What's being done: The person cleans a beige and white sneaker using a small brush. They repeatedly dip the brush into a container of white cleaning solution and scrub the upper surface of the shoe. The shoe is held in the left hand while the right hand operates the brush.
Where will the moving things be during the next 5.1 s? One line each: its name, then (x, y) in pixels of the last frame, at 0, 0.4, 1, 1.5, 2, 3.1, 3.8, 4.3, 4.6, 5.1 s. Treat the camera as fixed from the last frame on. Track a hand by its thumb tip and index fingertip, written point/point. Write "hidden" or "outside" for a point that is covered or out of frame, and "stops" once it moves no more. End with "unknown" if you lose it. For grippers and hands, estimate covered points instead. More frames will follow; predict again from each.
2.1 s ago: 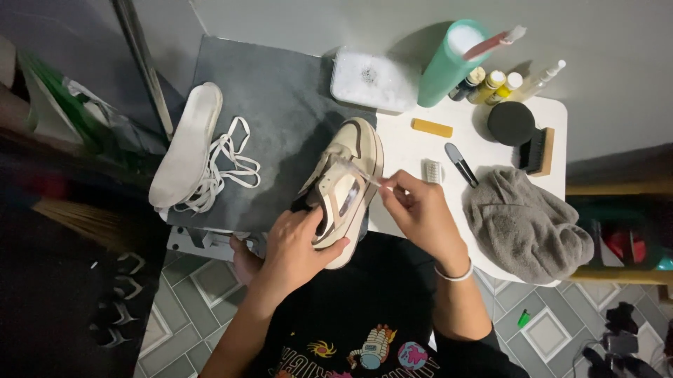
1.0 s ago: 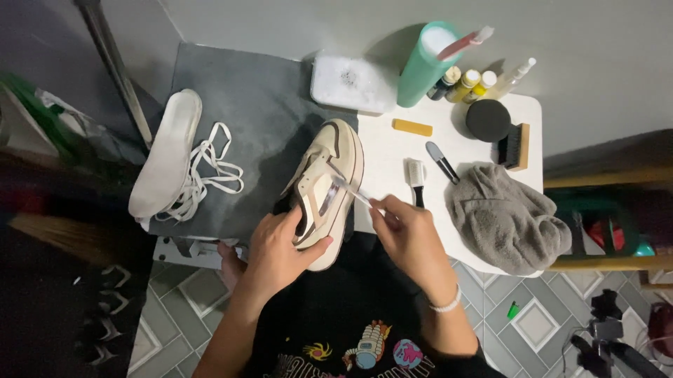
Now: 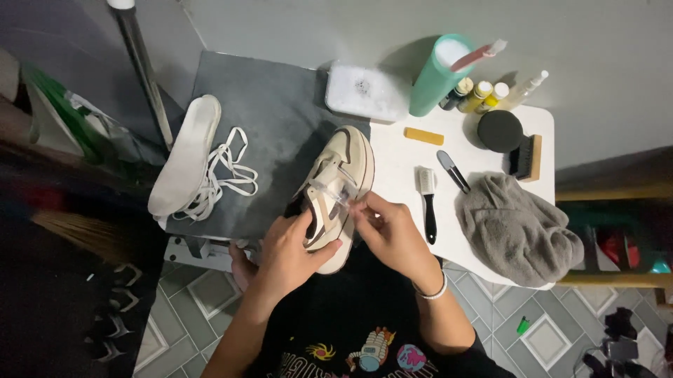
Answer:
small clear toothbrush: (346, 204) (346, 200) (343, 206) (353, 196) (354, 201) (344, 227) (351, 217) (347, 229) (357, 213) (368, 204)
left hand: (341, 241)/(317, 233) (339, 244)/(315, 231) (334, 237)/(315, 236) (341, 241)/(317, 239) (336, 242)/(318, 236) (337, 240)/(312, 238) (331, 240)/(315, 219) (332, 242)/(314, 213) (328, 241)/(314, 223) (333, 238)/(298, 247)
right hand: (354, 214)/(351, 218) (359, 212)/(351, 216) (351, 217)/(352, 222) (360, 207)/(355, 209) (363, 211)/(363, 218) (354, 236)/(360, 243) (360, 228)/(364, 238) (363, 242)/(364, 246) (369, 225)/(367, 227) (379, 209)/(375, 217)

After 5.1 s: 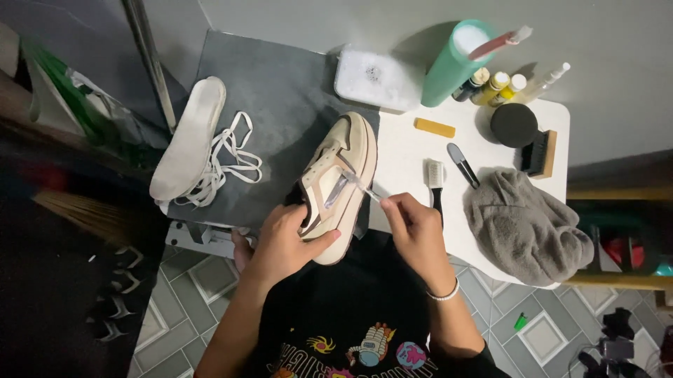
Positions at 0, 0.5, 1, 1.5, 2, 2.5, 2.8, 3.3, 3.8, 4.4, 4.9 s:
small clear toothbrush: (374, 195) (366, 209) (353, 223) (347, 231) (347, 231) (360, 215) (376, 191) (392, 76) (388, 77) (396, 74) (401, 116)
right hand: (386, 201)/(382, 209) (377, 211)/(376, 233) (364, 223)/(366, 246) (358, 229)/(361, 252) (356, 230)/(356, 247) (369, 217)/(377, 241) (393, 192)/(390, 214) (397, 76)/(403, 86) (391, 78)/(398, 84) (402, 81)/(408, 89) (409, 129)/(410, 133)

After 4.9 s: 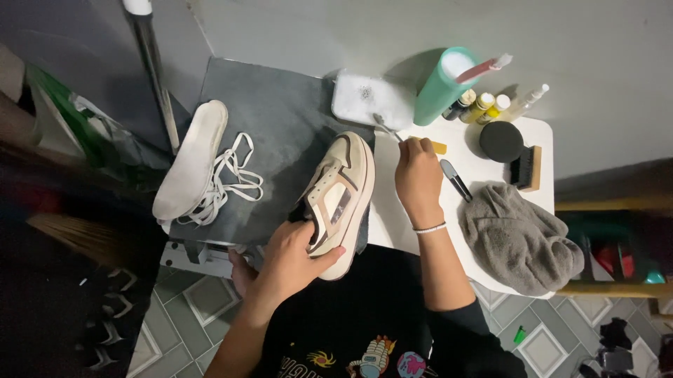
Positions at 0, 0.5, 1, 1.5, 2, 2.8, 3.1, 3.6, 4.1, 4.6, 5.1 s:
small clear toothbrush: (395, 134) (367, 202) (371, 200) (364, 194) (368, 190) (366, 217) (379, 209) (366, 228) (350, 241) (351, 237) (365, 220)
left hand: (341, 246)/(309, 252) (343, 247)/(320, 242) (345, 248)/(324, 239) (344, 249)/(322, 241) (346, 249)/(321, 244) (349, 250)/(323, 250) (349, 249)/(318, 253) (339, 252)/(322, 230) (336, 245)/(315, 241) (339, 241)/(314, 244) (335, 245)/(307, 244)
right hand: (404, 146)/(405, 150) (381, 210)/(376, 212) (384, 208)/(382, 214) (374, 200)/(376, 209) (376, 192)/(379, 203) (381, 219)/(378, 229) (387, 217)/(384, 226) (376, 237)/(375, 243) (359, 245)/(363, 253) (360, 243)/(363, 254) (375, 226)/(377, 238)

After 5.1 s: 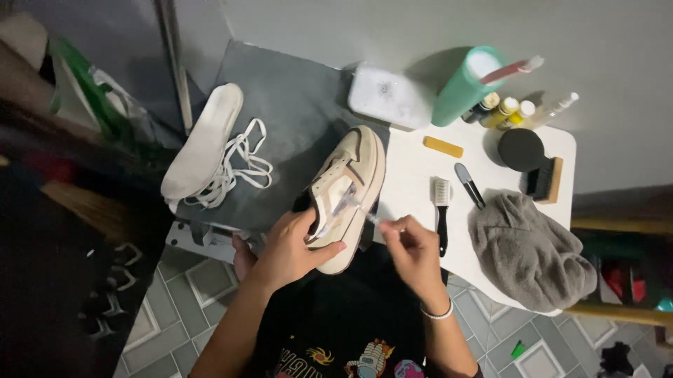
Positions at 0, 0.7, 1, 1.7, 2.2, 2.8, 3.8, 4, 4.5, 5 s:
small clear toothbrush: (373, 218) (382, 212) (378, 216) (386, 192) (383, 196) (379, 190) (362, 216) (357, 215) (366, 215) (377, 210)
left hand: (341, 242)/(312, 237) (347, 244)/(319, 242) (349, 240)/(319, 242) (351, 243)/(327, 240) (353, 245)/(329, 241) (350, 245)/(324, 242) (346, 245)/(319, 244) stops
right hand: (382, 226)/(384, 238) (388, 218)/(390, 230) (386, 220)/(390, 234) (398, 199)/(400, 211) (392, 207)/(399, 217) (386, 200)/(388, 202) (373, 219)/(381, 234) (368, 220)/(376, 234) (373, 219)/(379, 232) (386, 218)/(387, 228)

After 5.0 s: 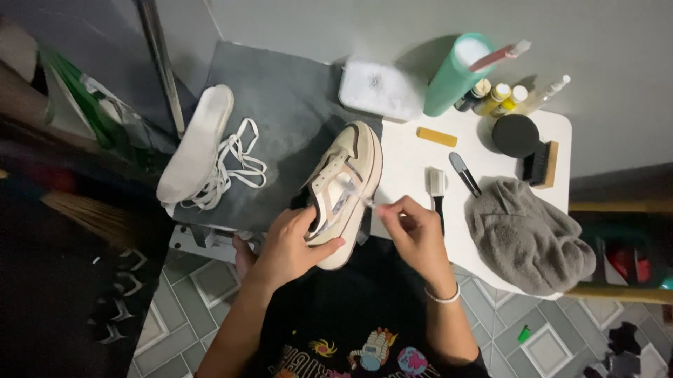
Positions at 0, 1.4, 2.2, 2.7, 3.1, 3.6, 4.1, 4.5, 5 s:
small clear toothbrush: (370, 203) (372, 194) (370, 192) (359, 186) (362, 190) (354, 218) (352, 230) (348, 230) (342, 240)
right hand: (380, 210)/(382, 220) (385, 203)/(390, 212) (384, 202)/(388, 208) (367, 193)/(370, 203) (372, 196)/(372, 207) (364, 223)/(370, 236) (360, 236)/(367, 249) (355, 237)/(365, 251) (348, 245)/(361, 259)

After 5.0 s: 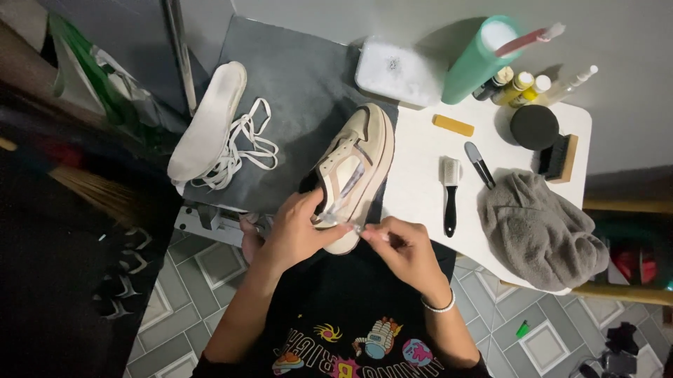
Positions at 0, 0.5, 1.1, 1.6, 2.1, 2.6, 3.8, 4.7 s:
small clear toothbrush: (354, 226) (359, 220) (372, 208) (367, 215) (382, 195) (373, 208) (384, 187) (381, 167)
left hand: (345, 226)/(326, 212) (349, 226)/(326, 212) (349, 224)/(331, 207) (352, 229)/(333, 197) (344, 230)/(329, 193) (346, 230)/(328, 190) (350, 226)/(328, 208) (350, 229)/(331, 210)
right hand: (360, 231)/(373, 245) (366, 227)/(374, 238) (379, 214)/(386, 226) (374, 219)/(382, 231) (389, 201)/(394, 213) (385, 210)/(384, 218) (397, 194)/(397, 204) (390, 170)/(392, 180)

